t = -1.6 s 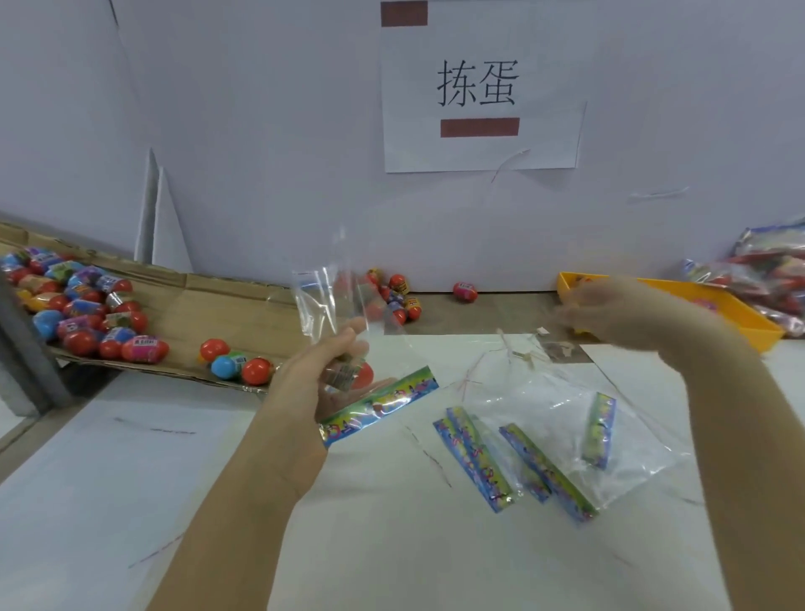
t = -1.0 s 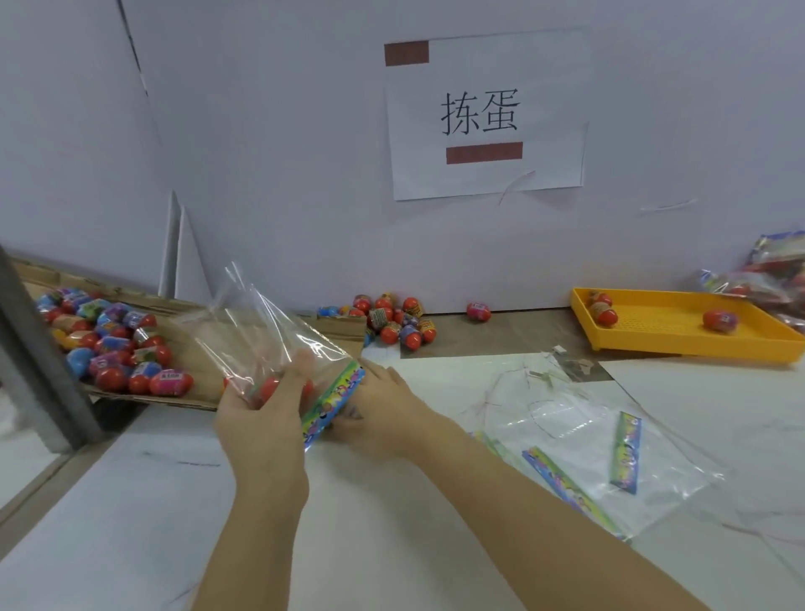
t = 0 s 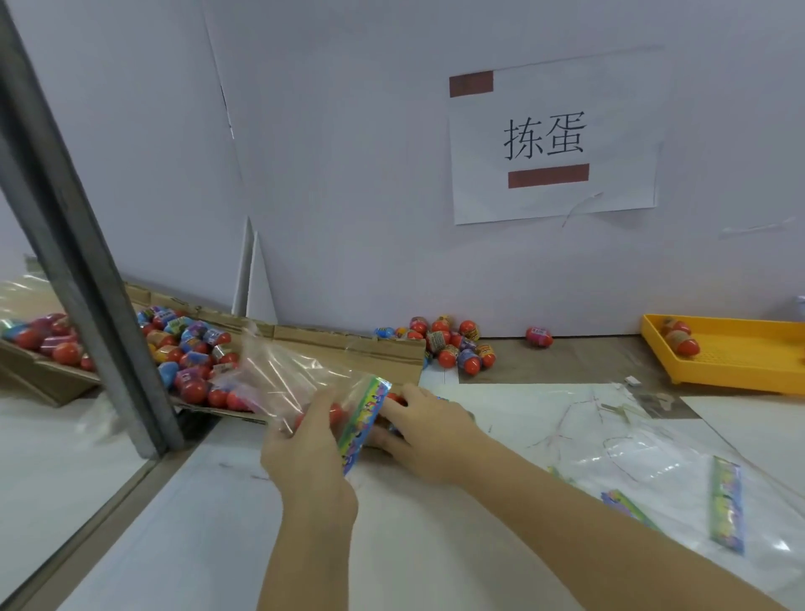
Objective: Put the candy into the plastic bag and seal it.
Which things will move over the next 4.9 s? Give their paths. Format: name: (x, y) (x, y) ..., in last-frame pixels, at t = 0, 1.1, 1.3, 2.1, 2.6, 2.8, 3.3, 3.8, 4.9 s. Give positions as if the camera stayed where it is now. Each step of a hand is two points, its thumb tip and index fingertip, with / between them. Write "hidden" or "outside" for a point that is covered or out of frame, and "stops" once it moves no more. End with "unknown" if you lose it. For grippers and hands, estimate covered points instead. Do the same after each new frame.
clear plastic bag with colorful header: (306, 393) (468, 427) (473, 419) (466, 409) (468, 416) (452, 411) (440, 410) (410, 409) (432, 417)
blue candy egg: hidden (571, 407) (587, 397) hidden hidden hidden hidden hidden hidden
red candy egg with gray-green label: (327, 420) (458, 447) (453, 440) (444, 430) (446, 430) hidden hidden hidden (435, 447)
red candy egg with orange label: hidden (508, 378) (510, 372) (492, 422) (480, 454) (478, 449) (457, 441) (439, 435) (455, 429)
red candy egg with tan label: hidden (613, 409) (636, 404) hidden hidden hidden (497, 460) (485, 397) (418, 389)
red candy egg with dark green label: hidden (638, 424) (660, 416) (586, 479) stops
left hand: (332, 388)/(318, 394) (496, 459)/(481, 391) (490, 452)/(473, 389) (488, 436)/(464, 377) (499, 423)/(483, 407) (485, 418)/(472, 401) (477, 419)/(462, 400) (442, 398)/(425, 388) (441, 384)/(446, 385)
right hand: (371, 422)/(374, 402) (501, 351)/(482, 362) (521, 340)/(500, 345) (446, 383)/(446, 390) (442, 388)/(440, 344) (438, 353)/(433, 334) (438, 383)/(440, 369) (474, 402)/(473, 386) (539, 451)/(552, 421)

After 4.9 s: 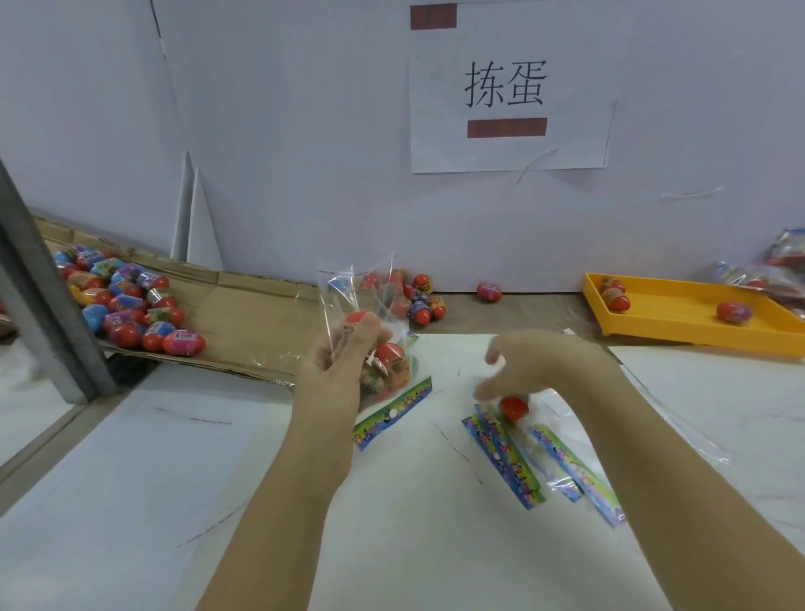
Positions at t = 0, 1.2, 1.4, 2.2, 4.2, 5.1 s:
clear plastic bag with colorful header: (371, 353) (404, 354) (409, 353) (408, 361) (435, 271) (405, 271)
red candy egg with gray-green label: (372, 380) hidden hidden (401, 402) hidden (378, 295)
red candy egg with orange label: (392, 364) (417, 377) (420, 382) (431, 386) (427, 296) (404, 296)
red candy egg with tan label: (358, 326) (383, 344) (393, 344) (374, 362) (413, 282) (395, 285)
red candy egg with dark green label: (512, 408) (423, 328) (431, 339) hidden (447, 267) (420, 258)
left hand: (380, 320)/(387, 323) (424, 340)/(411, 308) (426, 342)/(415, 312) (421, 341)/(417, 330) (441, 244)/(475, 216) (420, 242)/(432, 204)
right hand: (476, 390)/(492, 366) (398, 278)/(394, 314) (409, 304)/(396, 283) (388, 321)/(392, 327) (486, 206)/(486, 206) (467, 222)/(466, 196)

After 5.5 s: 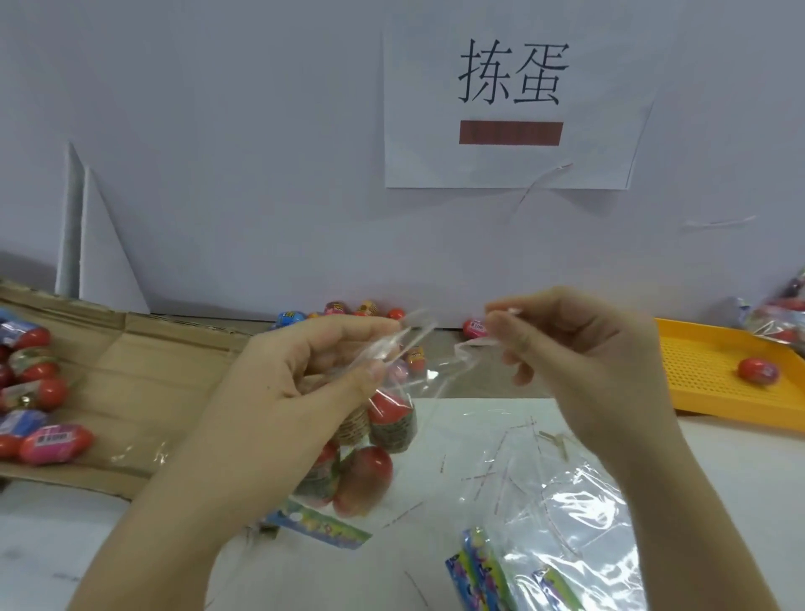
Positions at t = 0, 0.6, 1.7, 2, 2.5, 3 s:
clear plastic bag with colorful header: (367, 428) (339, 403) (398, 387) (396, 373) (404, 379) (402, 380)
red candy egg with gray-green label: (318, 474) (305, 442) (370, 426) (378, 415) (381, 419) (379, 413)
red candy egg with orange label: (362, 480) (349, 437) (429, 422) (434, 410) (439, 413) (442, 409)
red candy egg with tan label: (351, 425) (322, 389) (372, 359) (373, 349) (374, 354) (379, 345)
red candy egg with dark green label: (391, 418) (358, 377) (424, 349) (421, 335) (423, 344) (434, 334)
left hand: (389, 375)/(416, 320) (343, 325)/(346, 297) (371, 316)/(388, 287) (355, 296)/(382, 283) (364, 302)/(369, 283) (343, 294)/(360, 273)
right hand: (490, 321)/(487, 307) (509, 417)/(507, 341) (477, 308)/(448, 302) (434, 330)/(410, 322) (442, 343)/(422, 331) (480, 326)/(456, 308)

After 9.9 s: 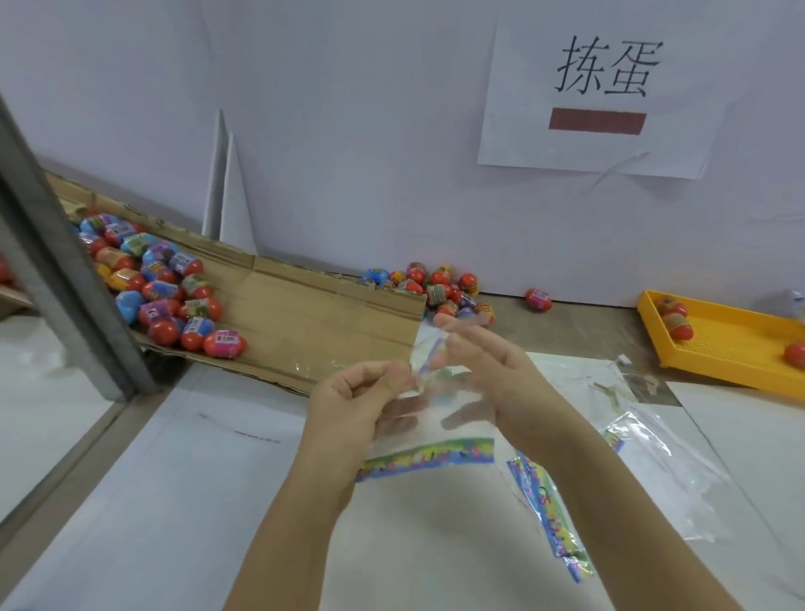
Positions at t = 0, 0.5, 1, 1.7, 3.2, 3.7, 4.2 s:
clear plastic bag with colorful header: (428, 403) (384, 423) (401, 439) (422, 424) (372, 372) (421, 391) (420, 391)
blue candy egg: (443, 386) (443, 386) (472, 313) (428, 402) (366, 386) (413, 409) (402, 401)
red candy egg with blue label: hidden hidden hidden hidden (475, 290) (457, 342) (434, 378)
left hand: (410, 371)/(418, 375) (396, 379)/(401, 379) (439, 404)/(419, 381) (455, 384)/(448, 353) (411, 385)/(381, 339) (471, 427)/(442, 359) (454, 401)/(440, 361)
right hand: (443, 339)/(426, 326) (446, 353)/(440, 334) (489, 303)/(468, 300) (428, 345)/(413, 375) (465, 286)/(473, 262) (446, 322)/(435, 325) (394, 362)/(401, 344)

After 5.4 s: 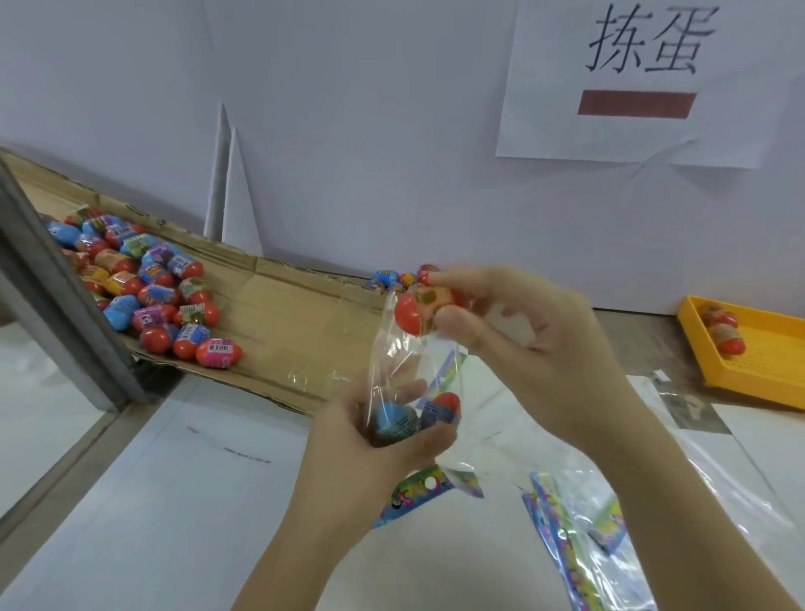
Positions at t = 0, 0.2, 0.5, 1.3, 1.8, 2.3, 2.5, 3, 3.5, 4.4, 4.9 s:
clear plastic bag with colorful header: (418, 403) (434, 409) (439, 409) (411, 400) (394, 402) (448, 429) (447, 429) (448, 425) (442, 420) (435, 416) (445, 467)
blue candy egg: (394, 423) (410, 430) (409, 437) (396, 444) (368, 414) (415, 440) (413, 439) (400, 434) (426, 470) (418, 469) hidden
red candy egg with blue label: (440, 412) (459, 424) (458, 432) (440, 428) (419, 437) (471, 471) (470, 472) (461, 462) (472, 438) (472, 438) (454, 504)
red candy egg with orange-brown label: (428, 309) (454, 308) (440, 347) (412, 373) (386, 382) (444, 408) (449, 412) (431, 404) (424, 414) (422, 423) (434, 444)
red candy egg with purple label: hidden hidden hidden hidden (502, 284) (460, 324) (466, 350) (479, 401) (467, 397) (440, 389) (460, 449)
left hand: (459, 446)/(433, 393) (473, 464)/(439, 350) (476, 454)/(420, 323) (431, 405)/(419, 354) (422, 404)/(403, 367) (489, 448)/(453, 356) (489, 452)/(456, 364) (462, 413)/(443, 354) (457, 413)/(446, 346) (371, 375)/(392, 342) (429, 407)/(423, 339)
right hand: (433, 312)/(423, 278) (458, 310)/(452, 266) (439, 324)/(425, 307) (523, 250)/(508, 252) (478, 273)/(483, 252) (453, 344)/(452, 288) (462, 349)/(442, 337) (449, 355)/(422, 341) (440, 378)/(444, 346) (420, 353)/(442, 305) (417, 346)/(413, 354)

